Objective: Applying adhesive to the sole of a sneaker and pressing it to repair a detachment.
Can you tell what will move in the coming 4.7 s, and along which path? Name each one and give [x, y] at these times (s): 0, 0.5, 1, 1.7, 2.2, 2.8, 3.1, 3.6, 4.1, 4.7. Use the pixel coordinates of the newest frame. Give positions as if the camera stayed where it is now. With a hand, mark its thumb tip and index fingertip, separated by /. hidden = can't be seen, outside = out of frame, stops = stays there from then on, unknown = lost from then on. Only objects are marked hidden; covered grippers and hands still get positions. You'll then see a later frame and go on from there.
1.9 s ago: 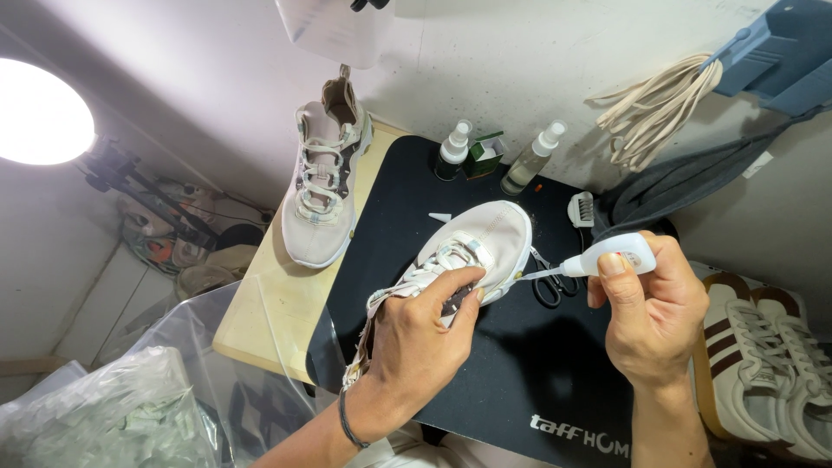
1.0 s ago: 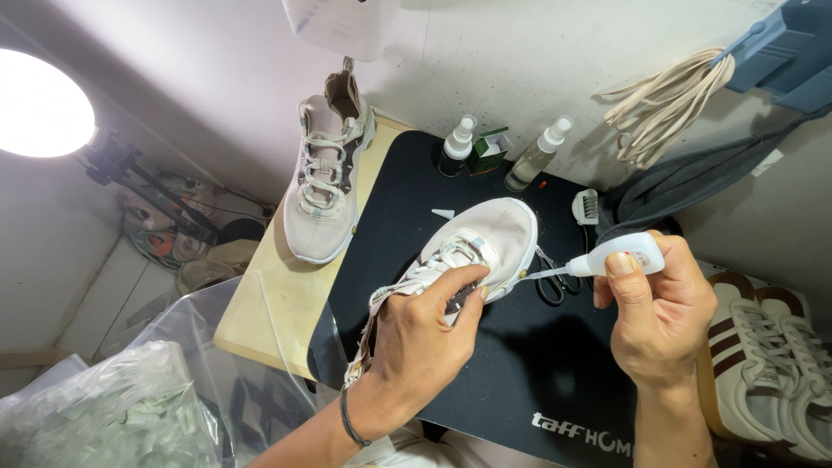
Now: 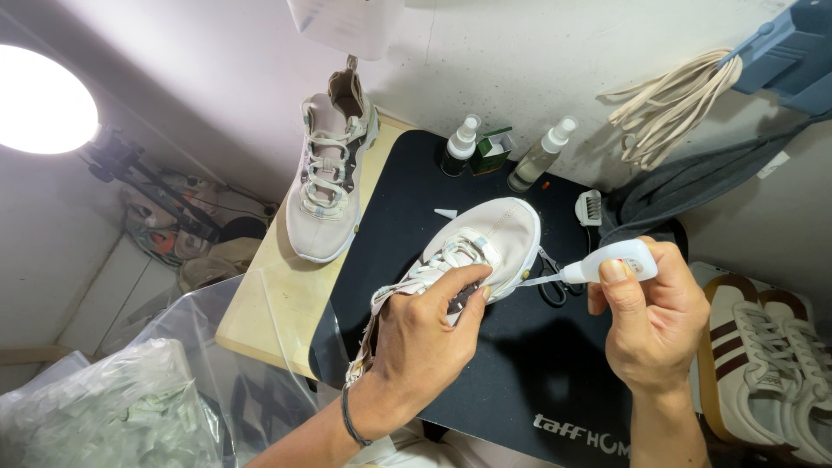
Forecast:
white and beige sneaker: [451, 268] [451, 269] [451, 269] [451, 269] [458, 276] [460, 281] [460, 284] [466, 303] [461, 315] [469, 310]
small white glue bottle: [614, 263] [622, 264] [636, 264] [631, 302] [574, 314] [595, 317] stops
left hand: [480, 292]/[488, 278] [480, 292]/[488, 278] [480, 294]/[487, 279] [476, 287]/[479, 266] [473, 286]/[479, 259] [478, 291]/[485, 267] [479, 299]/[492, 275] [479, 308]/[490, 266] [455, 339]/[453, 223] [484, 404]/[425, 239]
right hand: [610, 263]/[608, 269] [618, 264]/[619, 268] [631, 261]/[632, 269] [626, 307]/[624, 298] [553, 323]/[563, 309] [544, 350]/[556, 363] [486, 313]/[495, 295] [503, 322]/[510, 277] [506, 317]/[507, 273] [506, 306]/[509, 280]

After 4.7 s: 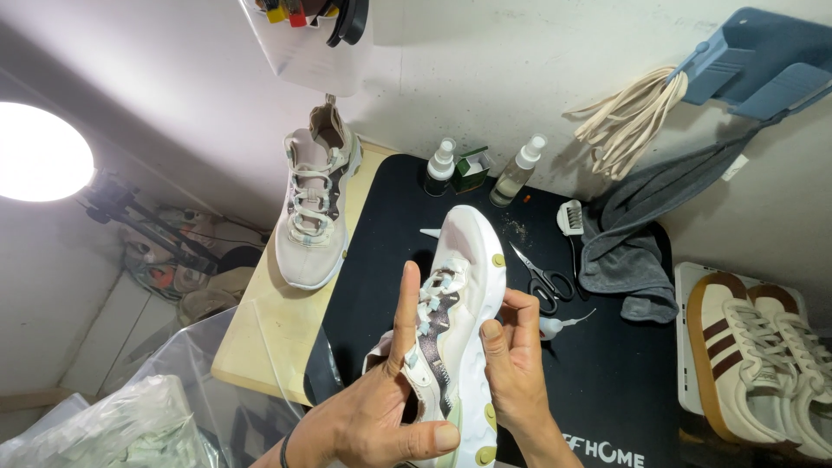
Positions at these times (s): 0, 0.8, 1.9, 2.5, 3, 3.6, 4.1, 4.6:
white and beige sneaker: [450, 330] [445, 339] [452, 333] [453, 329] [455, 321] [478, 318] [451, 323] [455, 327]
left hand: [455, 423]/[401, 266] [424, 384]/[406, 253] [434, 371]/[430, 250] [433, 367]/[430, 248] [445, 398]/[404, 252] [410, 373]/[391, 332] [454, 403]/[462, 321] [452, 409]/[474, 316]
right hand: [489, 323]/[492, 297] [484, 324]/[501, 300] [496, 333]/[513, 304] [502, 326]/[512, 302] [503, 309]/[509, 293] [531, 298]/[527, 290] [497, 314]/[507, 285] [495, 323]/[509, 306]

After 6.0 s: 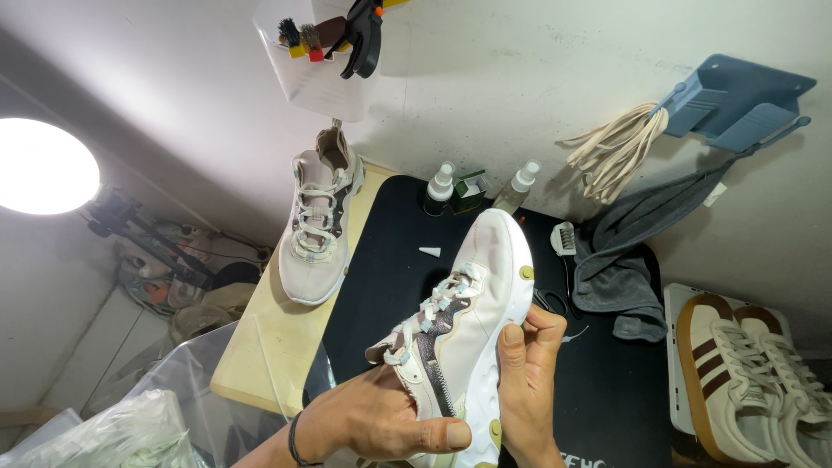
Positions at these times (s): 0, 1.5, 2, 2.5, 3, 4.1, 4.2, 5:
white and beige sneaker: [465, 335] [452, 322] [447, 309] [447, 311] [459, 302] [453, 307] stops
left hand: [464, 429]/[464, 333] [465, 395]/[467, 319] [455, 374]/[464, 305] [458, 370]/[464, 303] [465, 351]/[476, 282] [468, 367]/[477, 290] [471, 381]/[464, 305] [462, 369]/[461, 292]
right hand: [514, 331]/[515, 314] [500, 311]/[497, 297] [498, 285]/[489, 270] [496, 285]/[485, 280] [500, 289]/[498, 280] [489, 292]/[489, 277] [491, 292]/[492, 278] [482, 294]/[486, 276]

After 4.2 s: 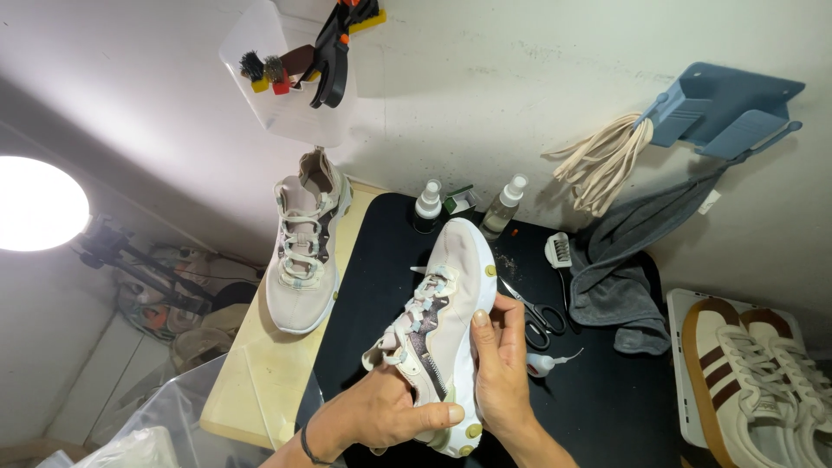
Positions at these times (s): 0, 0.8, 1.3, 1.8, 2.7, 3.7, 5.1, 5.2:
left hand: [459, 414]/[453, 329] [449, 402]/[448, 317] [456, 396]/[464, 330] [468, 403]/[475, 324] [469, 406]/[475, 327] [478, 401]/[483, 330] [462, 395]/[470, 328] [460, 394]/[468, 326]
right hand: [479, 316]/[480, 299] [470, 318]/[475, 298] [475, 316]/[480, 309] [483, 312]/[484, 314] [483, 308]/[484, 312] [486, 305]/[491, 315] [476, 311]/[483, 312] [475, 311]/[483, 313]

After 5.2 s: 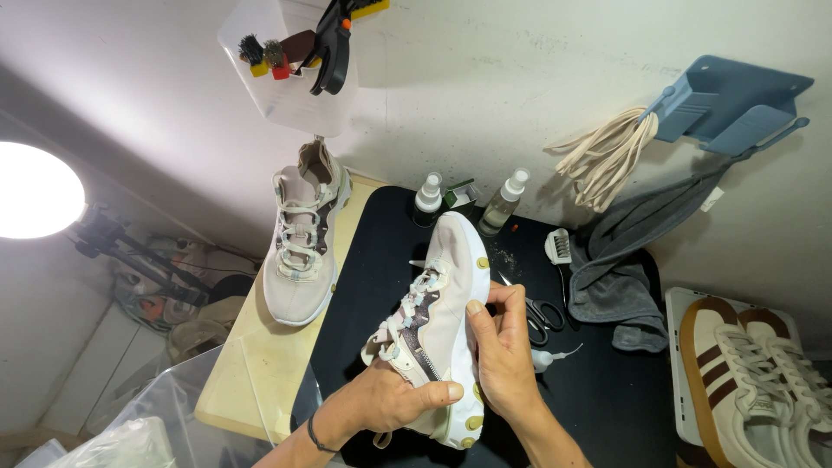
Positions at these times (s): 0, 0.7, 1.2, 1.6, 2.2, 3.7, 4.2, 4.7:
left hand: [458, 387]/[466, 319] [459, 388]/[463, 318] [460, 385]/[465, 311] [465, 391]/[471, 318] [464, 394]/[475, 321] [467, 400]/[470, 318] [461, 395]/[469, 326] [461, 351]/[471, 299]
right hand: [473, 303]/[482, 306] [470, 304]/[476, 303] [469, 304]/[473, 302] [479, 297]/[482, 303] [479, 300]/[480, 298] [472, 304]/[473, 295] [469, 307]/[473, 295] [496, 299]/[484, 295]

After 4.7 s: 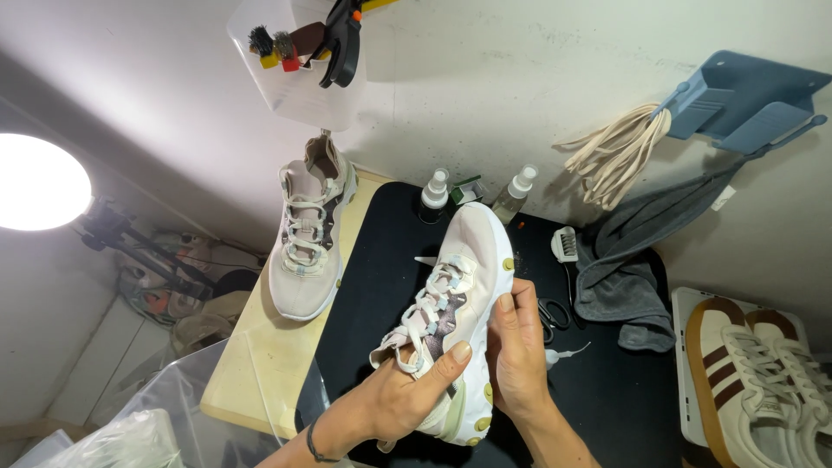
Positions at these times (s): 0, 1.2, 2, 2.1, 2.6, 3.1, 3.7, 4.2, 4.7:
white and beige sneaker: [454, 320] [451, 328] [448, 334] stops
left hand: [470, 348]/[479, 296] [465, 365]/[463, 309] [473, 387]/[485, 327] [462, 377]/[477, 320] [457, 365]/[472, 306] [465, 373]/[476, 306] [468, 386]/[472, 310] [466, 380]/[473, 315] [468, 374]/[477, 311]
right hand: [504, 297]/[492, 293] [487, 311]/[486, 289] [494, 326]/[483, 282] [486, 328]/[487, 302] [480, 320]/[480, 298] [491, 313]/[482, 292] [486, 309]/[478, 292] [483, 312]/[480, 295] [477, 314]/[478, 292]

